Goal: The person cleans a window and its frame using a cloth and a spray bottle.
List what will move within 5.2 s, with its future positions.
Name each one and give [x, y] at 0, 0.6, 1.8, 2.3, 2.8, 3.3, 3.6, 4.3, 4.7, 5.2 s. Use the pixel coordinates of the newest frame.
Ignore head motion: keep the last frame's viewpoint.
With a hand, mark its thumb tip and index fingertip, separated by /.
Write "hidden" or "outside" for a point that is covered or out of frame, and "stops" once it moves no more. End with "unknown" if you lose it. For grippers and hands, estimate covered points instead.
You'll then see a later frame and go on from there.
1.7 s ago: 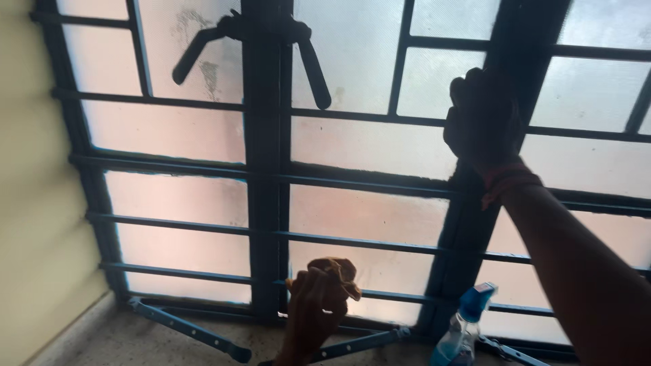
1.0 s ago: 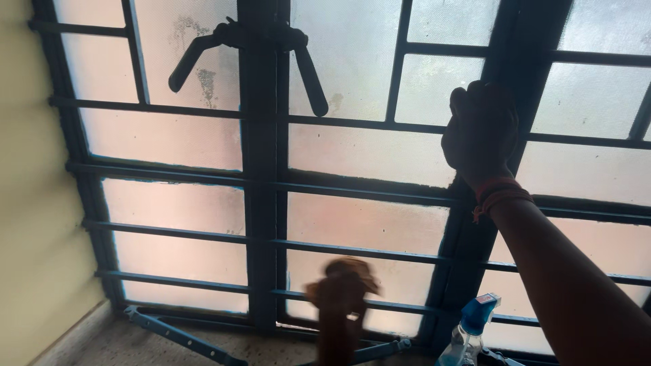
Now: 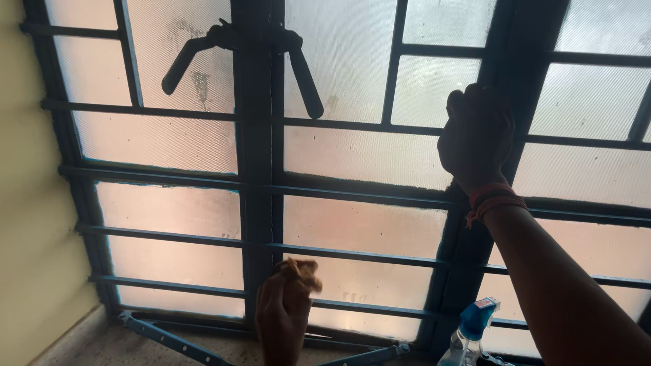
orange-brown cloth: [300, 274] [394, 281] [347, 299] [351, 296] [298, 286] [385, 319] [310, 315] [322, 320] [353, 321] [305, 312]
left hand: [304, 286]/[287, 268] [413, 305]/[412, 277] [379, 318]/[372, 294] [372, 311]/[363, 292] [301, 307]/[297, 280] [404, 332]/[395, 324] [324, 338]/[313, 314] [336, 315]/[315, 303] [367, 335]/[359, 320] [315, 313]/[301, 305]
right hand: [456, 110]/[453, 117] [457, 114]/[452, 117] [458, 110]/[455, 118] [455, 115]/[450, 120] [461, 114]/[455, 124] [460, 111]/[455, 118] [457, 113]/[452, 122] [465, 119]/[457, 123] [461, 126]/[453, 130] [411, 233]/[405, 234]

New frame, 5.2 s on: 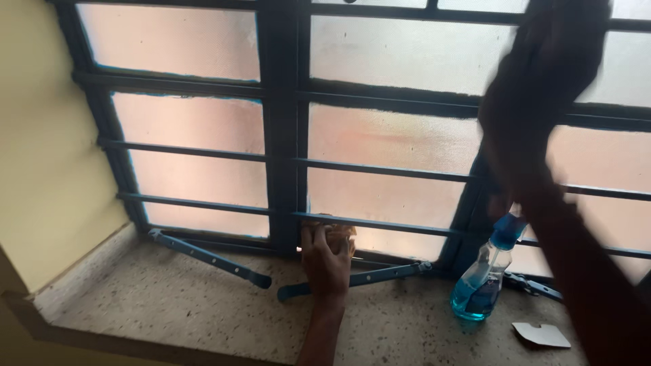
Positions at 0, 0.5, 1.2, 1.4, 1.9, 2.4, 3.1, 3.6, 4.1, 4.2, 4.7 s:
orange-brown cloth: [332, 233] [334, 227] [379, 231] [381, 232] [330, 240] [308, 236] [313, 238] [334, 237] [401, 241] [418, 241] [372, 237]
left hand: [342, 234]/[327, 227] [350, 237]/[332, 224] [387, 251]/[390, 234] [382, 249]/[386, 235] [316, 248]/[316, 246] [300, 242]/[295, 239] [287, 252]/[296, 229] [313, 247]/[314, 244] [312, 245]/[317, 254] [310, 246]/[316, 255] [316, 246]/[320, 256]
right hand: [452, 144]/[445, 145] [418, 235]/[412, 230] [394, 236]/[398, 234] [393, 238]/[403, 232] [341, 256]/[330, 240] [306, 245]/[301, 226] [305, 248]/[310, 223] [335, 249]/[343, 232] [391, 244]/[413, 245] [411, 245]/[435, 242] [356, 251]/[363, 244]

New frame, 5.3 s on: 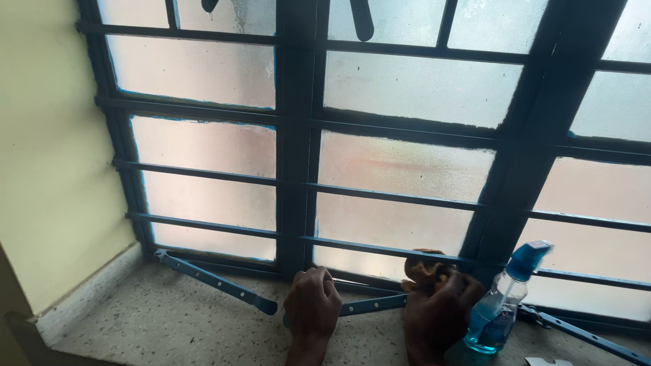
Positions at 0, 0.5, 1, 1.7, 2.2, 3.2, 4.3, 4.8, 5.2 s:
orange-brown cloth: [427, 270] [413, 267] [436, 231] [388, 223] [439, 214] [353, 232] [396, 235] [359, 239] [405, 240]
left hand: [322, 276]/[327, 287] [323, 276]/[328, 288] [325, 276]/[328, 287] [330, 274]/[333, 288] [329, 275]/[332, 286] [328, 272]/[322, 238] [328, 273]/[327, 239] stops
right hand: [416, 276]/[447, 275] [409, 268]/[418, 273] [428, 242]/[451, 230] [389, 231]/[392, 219] [419, 232]/[431, 212] [346, 251]/[344, 241] [397, 245]/[407, 229] [352, 255]/[353, 241] [401, 234]/[416, 225]

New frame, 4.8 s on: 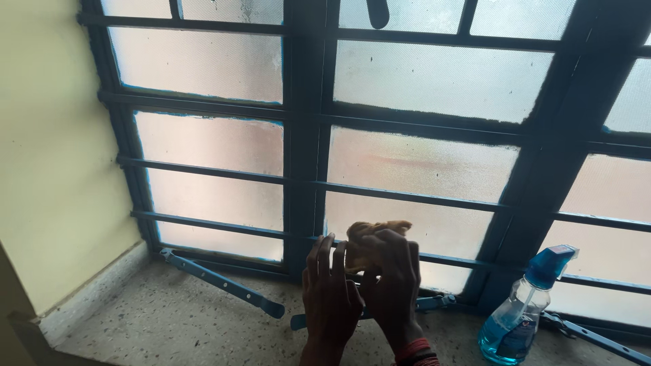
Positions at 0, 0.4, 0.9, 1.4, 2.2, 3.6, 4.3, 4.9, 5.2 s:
orange-brown cloth: [374, 240] [424, 242] [352, 247] [385, 241] [362, 252] [326, 238] [327, 240] [368, 256] [360, 248]
left hand: [346, 272]/[340, 244] [341, 278]/[341, 244] [358, 269]/[341, 247] [348, 274]/[339, 243] [354, 267]/[335, 240] [334, 243]/[323, 224] [338, 246]/[331, 217] [379, 267]/[376, 247] [372, 258]/[365, 235]
right hand: [366, 257]/[368, 242] [420, 235]/[436, 226] [346, 263]/[366, 235] [372, 250]/[389, 240] [347, 259]/[364, 232] [425, 269]/[413, 249] [425, 274]/[414, 252] stops

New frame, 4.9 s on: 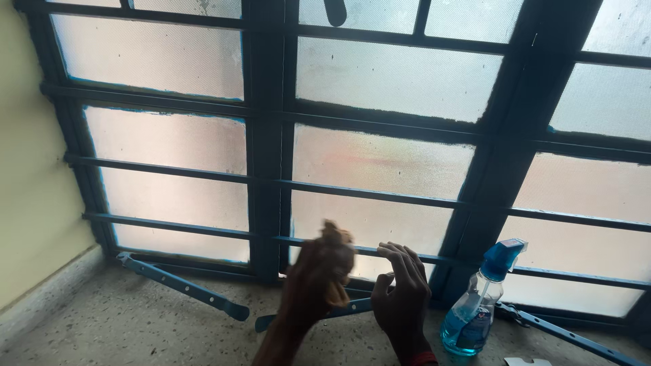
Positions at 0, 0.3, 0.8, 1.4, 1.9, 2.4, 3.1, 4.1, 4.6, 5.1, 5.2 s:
orange-brown cloth: [336, 256] [328, 249] [319, 245] [289, 234] [358, 249] [274, 229] [314, 236] [278, 227] [326, 245] [256, 233] [248, 235]
left hand: [347, 267]/[344, 247] [341, 258]/[333, 236] [332, 253]/[328, 234] [300, 243]/[289, 221] [368, 270]/[366, 249] [283, 242]/[268, 221] [318, 245]/[309, 222] [286, 242]/[267, 211] [337, 254]/[331, 232] [269, 249]/[235, 223] [264, 251]/[225, 226]
right hand: [391, 270]/[381, 250] [391, 273]/[380, 251] [393, 273]/[380, 250] [386, 280]/[386, 247] [396, 273]/[395, 257] [396, 275]/[392, 268] stops

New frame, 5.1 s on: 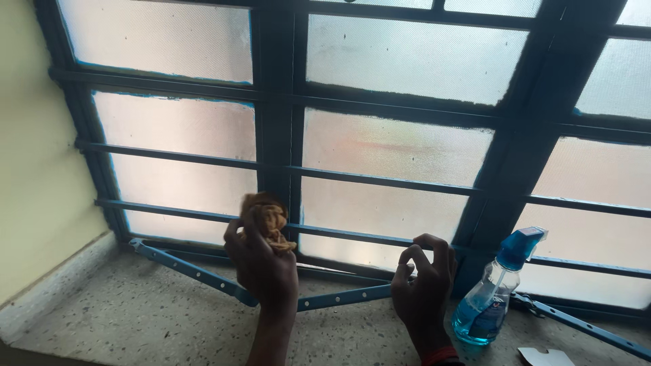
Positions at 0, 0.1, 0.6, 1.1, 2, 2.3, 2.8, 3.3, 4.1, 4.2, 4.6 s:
orange-brown cloth: [267, 221] [260, 223] [299, 231] [315, 231] [351, 244] [296, 230] [347, 249] [306, 233] [308, 227] [315, 229] [366, 248]
left hand: [281, 236]/[247, 211] [276, 239]/[237, 214] [306, 234]/[297, 217] [322, 232]/[317, 221] [358, 254]/[347, 232] [305, 229]/[284, 215] [358, 253]/[344, 233] [305, 238]/[291, 213] [312, 238]/[291, 206] [319, 234]/[304, 206] [375, 268]/[369, 237]

